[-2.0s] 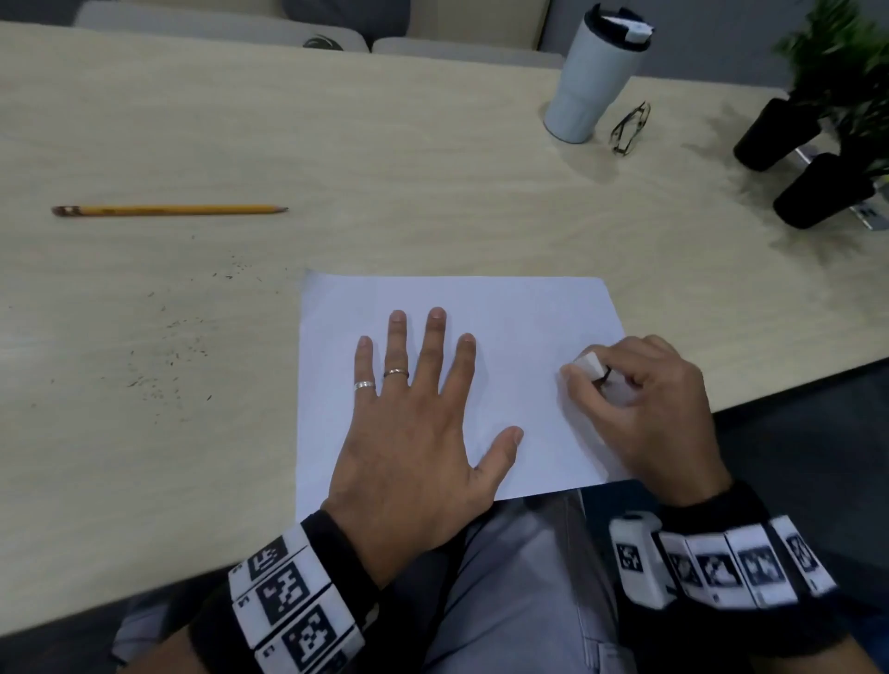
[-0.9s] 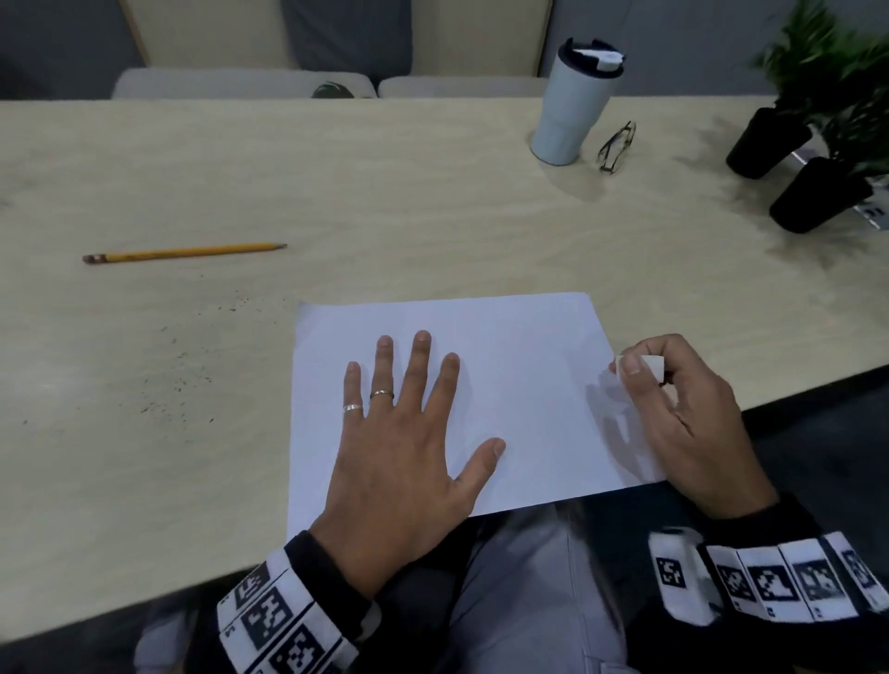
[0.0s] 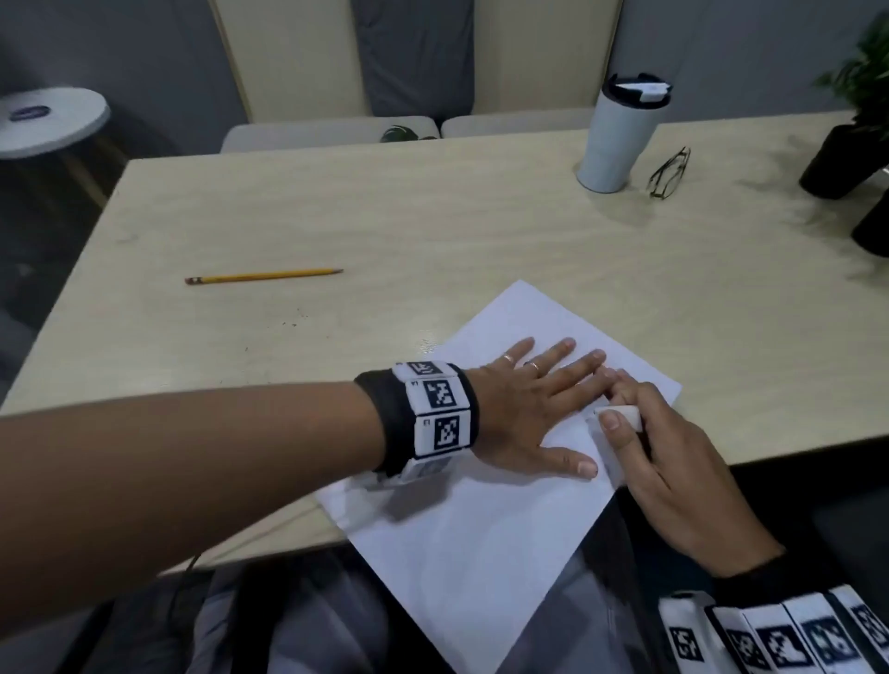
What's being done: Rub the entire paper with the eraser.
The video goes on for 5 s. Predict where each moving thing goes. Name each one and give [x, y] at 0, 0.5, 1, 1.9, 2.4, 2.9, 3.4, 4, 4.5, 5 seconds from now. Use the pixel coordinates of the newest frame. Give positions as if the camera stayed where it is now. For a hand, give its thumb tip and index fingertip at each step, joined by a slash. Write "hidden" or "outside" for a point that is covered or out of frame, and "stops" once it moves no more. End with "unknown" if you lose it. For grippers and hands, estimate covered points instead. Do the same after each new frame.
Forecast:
white sheet of paper: [500, 472] [503, 463] [495, 453] [485, 449] [486, 453] stops
small white eraser: [624, 417] [626, 413] [618, 334] [521, 327] [509, 366] [541, 348] [531, 365] [538, 383] [566, 355] [588, 361]
left hand: [589, 461]/[605, 371] [521, 426]/[493, 329] [490, 474]/[464, 410] [488, 467]/[467, 402] [493, 475]/[469, 400] [491, 482]/[475, 404] stops
right hand: [612, 410]/[610, 419] [609, 414]/[597, 407] [604, 346]/[611, 347] [512, 344]/[520, 347] [501, 371]/[515, 378] [530, 359]/[543, 360] [520, 375]/[539, 376] [528, 391]/[546, 389] [555, 367]/[575, 367] [575, 374]/[596, 373]

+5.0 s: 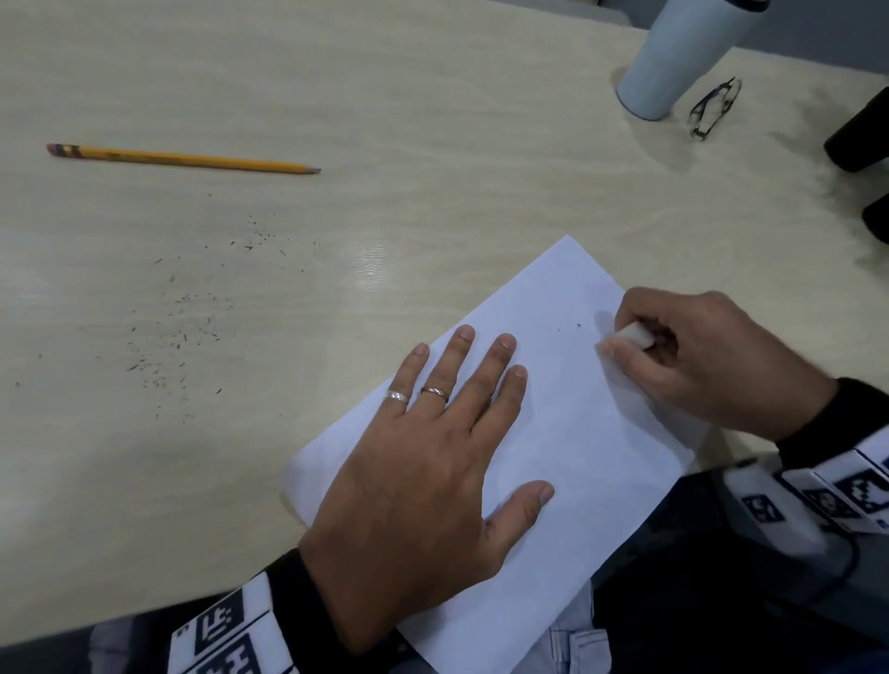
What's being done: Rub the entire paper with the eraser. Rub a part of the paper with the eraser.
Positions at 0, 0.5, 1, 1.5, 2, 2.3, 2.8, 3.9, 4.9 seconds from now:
white sheet of paper: [507, 447] [507, 450] [509, 444] [571, 462] [535, 449] [535, 451] [528, 449] [564, 442] [564, 444]
small white eraser: [633, 336] [629, 379] [690, 332] [649, 402] [647, 402] [647, 402] [658, 402] [600, 349] [590, 373]
left hand: [531, 480]/[501, 380] [532, 481]/[500, 380] [533, 481]/[500, 380] [608, 488]/[596, 350] [536, 394]/[493, 262] [454, 346]/[393, 220] [423, 394]/[390, 283] [540, 492]/[514, 385] [533, 489]/[511, 386]
right hand: [612, 349]/[643, 352] [614, 382]/[648, 387] [665, 334]/[683, 347] [635, 412]/[640, 378] [631, 416]/[638, 383] [634, 418]/[637, 391] [646, 411]/[643, 376] [584, 359]/[594, 353] [574, 380]/[584, 390]

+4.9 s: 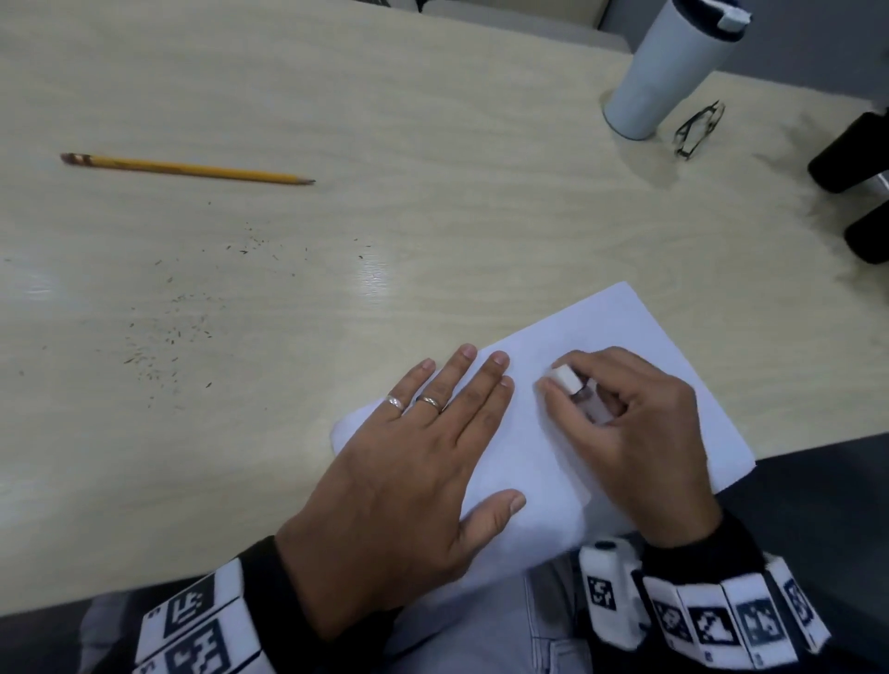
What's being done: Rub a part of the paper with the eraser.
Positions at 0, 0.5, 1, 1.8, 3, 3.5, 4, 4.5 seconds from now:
white sheet of paper: [539, 445] [553, 431] [561, 434] [592, 449] [539, 432] [531, 416] [542, 403] [503, 389]
small white eraser: [567, 378] [624, 338] [704, 343] [723, 347] [695, 339] [723, 317] [719, 387] [606, 380]
left hand: [507, 487]/[492, 389] [508, 489]/[491, 387] [516, 486]/[498, 380] [613, 501]/[610, 383] [429, 461]/[369, 348] [470, 516]/[424, 412] [493, 484]/[458, 383] [476, 465]/[429, 389]
right hand: [552, 384]/[560, 395] [609, 342]/[616, 353] [684, 331]/[679, 343] [695, 328]/[688, 349] [670, 324]/[664, 327] [717, 309]/[714, 311] [702, 384]/[703, 385] [593, 390]/[597, 386]

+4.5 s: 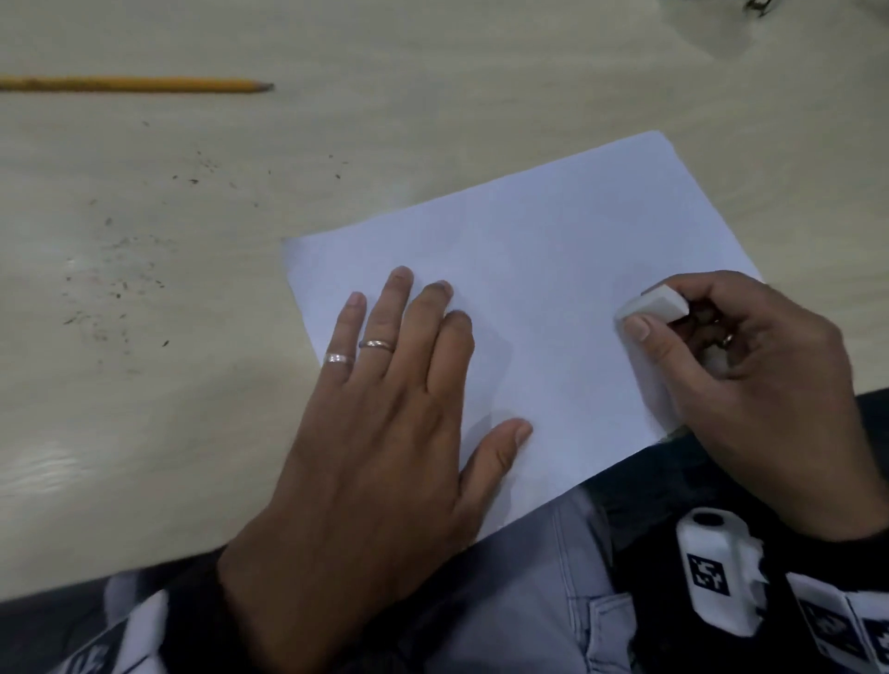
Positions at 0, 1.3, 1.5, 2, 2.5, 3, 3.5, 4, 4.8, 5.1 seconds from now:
white sheet of paper: [525, 327] [519, 322] [513, 326] [525, 338] [523, 340] [536, 332] [535, 333] [535, 329] [486, 362] [458, 370]
small white eraser: [658, 306] [723, 343] [784, 317] outside [846, 14] [652, 234] [689, 175] [635, 187] [586, 219] [557, 218]
left hand: [496, 419]/[436, 333] [523, 420]/[462, 294] [529, 422]/[462, 293] [533, 409]/[455, 296] [539, 421]/[468, 298] [540, 428]/[474, 298] [542, 430]/[474, 299] [542, 428]/[474, 302] [440, 445]/[339, 241] [443, 454]/[307, 218]
right hand: [642, 320]/[646, 314] [702, 348]/[708, 356] [751, 329]/[763, 330] outside [774, 119]/[806, 92] [636, 254]/[664, 249] [665, 196]/[686, 186] [612, 208]/[633, 205] [578, 237]/[591, 238] [552, 237]/[567, 239]

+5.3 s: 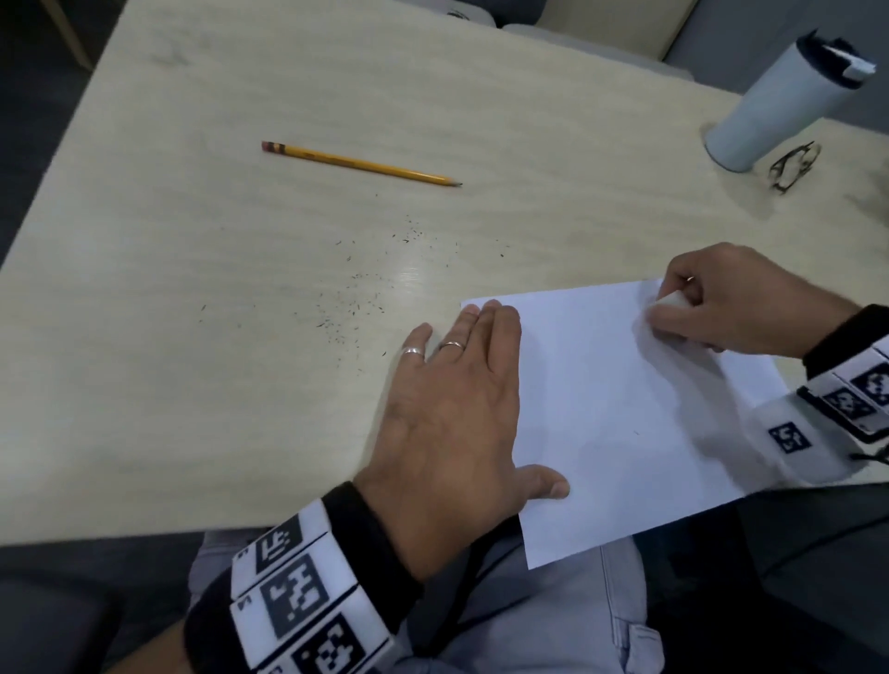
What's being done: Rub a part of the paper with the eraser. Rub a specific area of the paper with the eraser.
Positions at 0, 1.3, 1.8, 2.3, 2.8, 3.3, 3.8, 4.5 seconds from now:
white sheet of paper: [618, 410] [623, 424] [648, 410] [630, 397] [641, 409] [647, 414] [642, 416] [618, 426]
small white eraser: [671, 303] [562, 377] [712, 333] [734, 369] [731, 365] [727, 360] [720, 360] [765, 351]
left hand: [591, 472]/[515, 287] [580, 474]/[503, 323] [586, 475]/[517, 314] [705, 546]/[704, 444] [623, 529]/[607, 405] [566, 441]/[513, 316] [560, 457]/[504, 310] [707, 421]/[699, 319]
right hand: [653, 315]/[670, 315] [550, 390]/[566, 382] [686, 333]/[704, 346] [731, 353]/[738, 372] [724, 354]/[731, 374] [721, 353]/[727, 372] [717, 353]/[720, 371] [776, 336]/[774, 345]

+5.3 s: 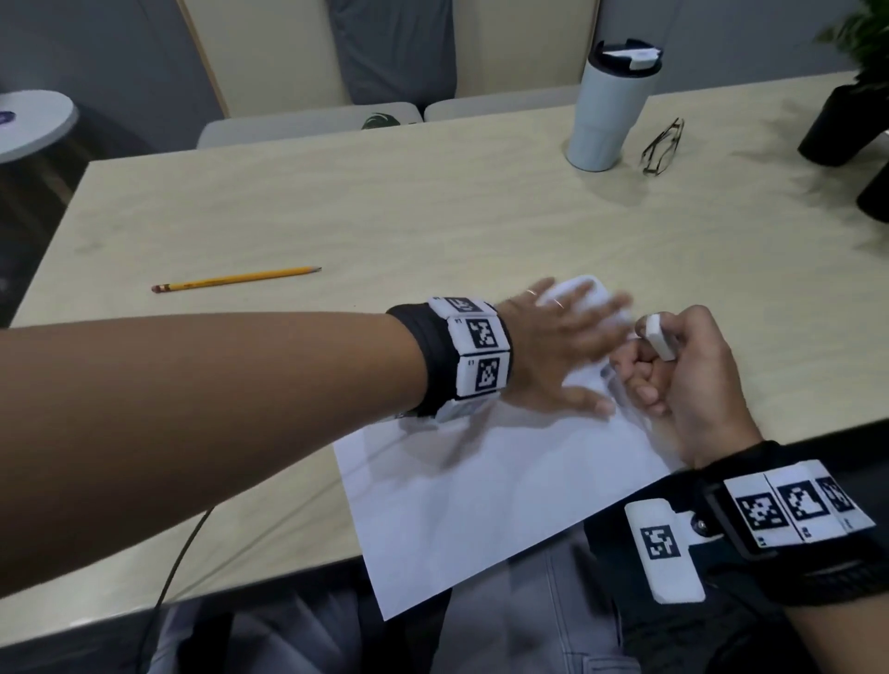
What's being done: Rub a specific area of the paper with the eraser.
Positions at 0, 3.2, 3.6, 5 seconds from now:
white sheet of paper: [503, 447] hidden hidden [539, 469]
small white eraser: [658, 336] hidden hidden [686, 319]

